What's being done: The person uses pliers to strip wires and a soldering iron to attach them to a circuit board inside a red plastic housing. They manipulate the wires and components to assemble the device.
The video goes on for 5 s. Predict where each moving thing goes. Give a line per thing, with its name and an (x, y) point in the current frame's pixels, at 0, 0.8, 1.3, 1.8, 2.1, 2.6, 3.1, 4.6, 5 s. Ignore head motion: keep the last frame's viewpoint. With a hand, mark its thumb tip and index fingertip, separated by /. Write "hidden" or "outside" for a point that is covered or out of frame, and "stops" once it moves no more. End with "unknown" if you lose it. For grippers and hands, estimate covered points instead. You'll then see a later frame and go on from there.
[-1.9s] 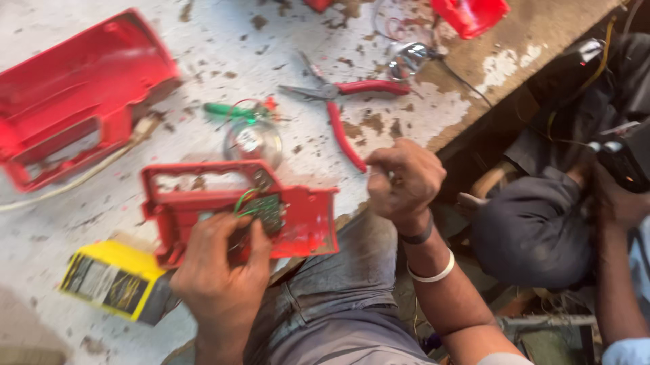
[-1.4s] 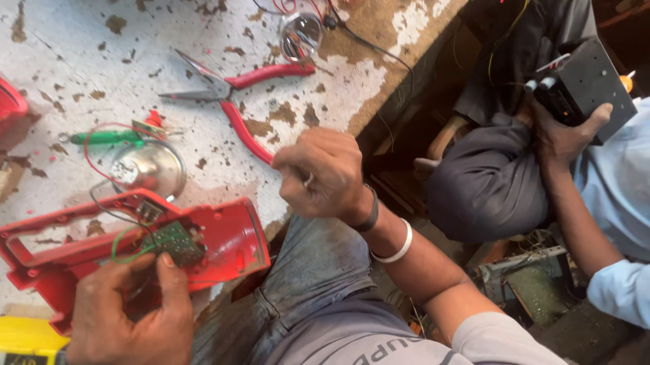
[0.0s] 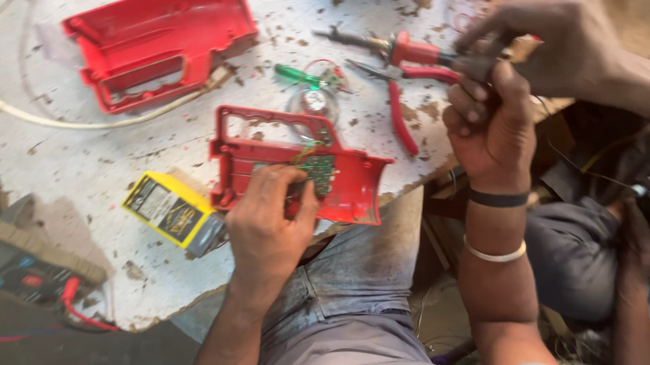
small green circuit board: (318, 173) (312, 170) (307, 170) (292, 173) (291, 173) (291, 172) (286, 172) (291, 173) (293, 180)
red-handled soldering iron: (416, 51) (509, 94) (533, 195) (509, 220) (482, 218) (459, 222) (430, 216) (395, 224) (403, 222)
left hand: (309, 184)/(299, 176) (304, 184)/(291, 173) (302, 185)/(288, 178) (287, 185)/(269, 174) (284, 180)/(268, 175) (282, 180)/(270, 174) (282, 177)/(268, 173) (280, 181)/(268, 165) (279, 180)/(267, 160)
right hand: (508, 69)/(489, 86) (543, 126)/(525, 133) (575, 226)/(552, 208) (538, 233)/(518, 232) (533, 250)/(515, 222) (489, 238)/(470, 229) (468, 241)/(462, 215) (421, 256)/(430, 249) (435, 254)/(434, 238)

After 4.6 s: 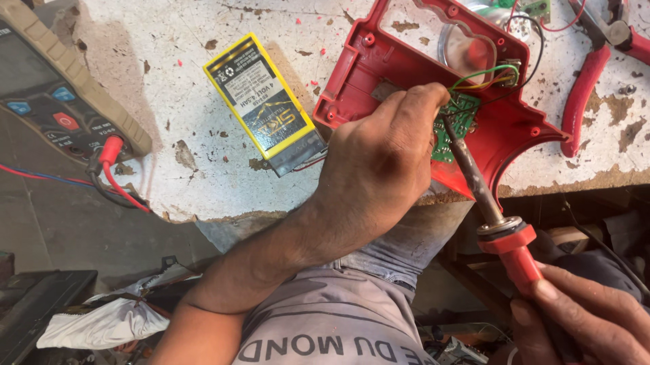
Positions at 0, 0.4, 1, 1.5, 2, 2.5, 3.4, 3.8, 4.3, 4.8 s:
small green circuit board: (455, 124) (451, 133) (457, 142) (455, 146) (459, 136) (479, 147) (469, 186) (461, 215) (445, 219) (431, 216)
red-handled soldering iron: (507, 239) (512, 240) (593, 284) (550, 251) (589, 249) (591, 230) (598, 178) (606, 192) (597, 184) (584, 248)
left hand: (427, 124)/(434, 97) (426, 121)/(436, 89) (457, 114)/(446, 102) (440, 128)/(434, 113) (439, 135)/(461, 96) (460, 140)/(482, 100) (461, 168)/(482, 114) (444, 252)/(470, 141) (427, 270)/(444, 176) (411, 268)/(420, 192)
right hand: (521, 289)/(544, 291) (532, 293)/(552, 280) (623, 309)/(600, 293) (625, 303)/(604, 276) (626, 291)/(593, 262) outside/(637, 249) (434, 237)/(532, 202) (443, 253)/(503, 202) (456, 265)/(511, 230) (624, 341)/(630, 288)

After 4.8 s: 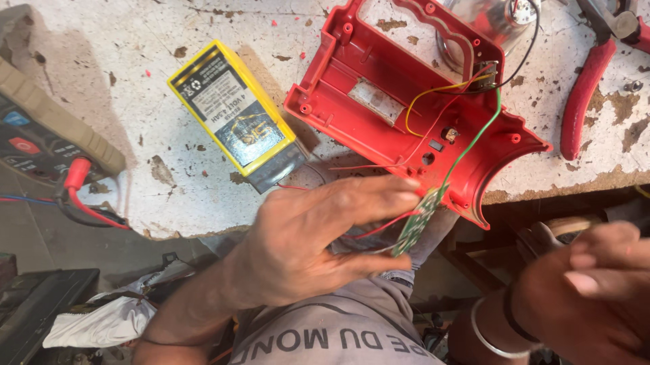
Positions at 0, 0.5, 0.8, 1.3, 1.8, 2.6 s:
small green circuit board: (418, 221) (401, 196) (401, 195) (404, 201) (399, 216) (382, 204)
red-handled soldering iron: (586, 242) (577, 286) (557, 279) (551, 272) (550, 230) (531, 266)
left hand: (400, 275)/(406, 197) (394, 251)/(386, 165) (392, 251)/(381, 172) (388, 260)/(386, 174) (388, 271)/(384, 181) (390, 248)/(368, 186)
right hand: (627, 342)/(634, 287) (593, 311)/(584, 291) (588, 317)/(583, 287) (582, 297)/(564, 263) (591, 261)/(564, 242) (562, 261)/(575, 247)

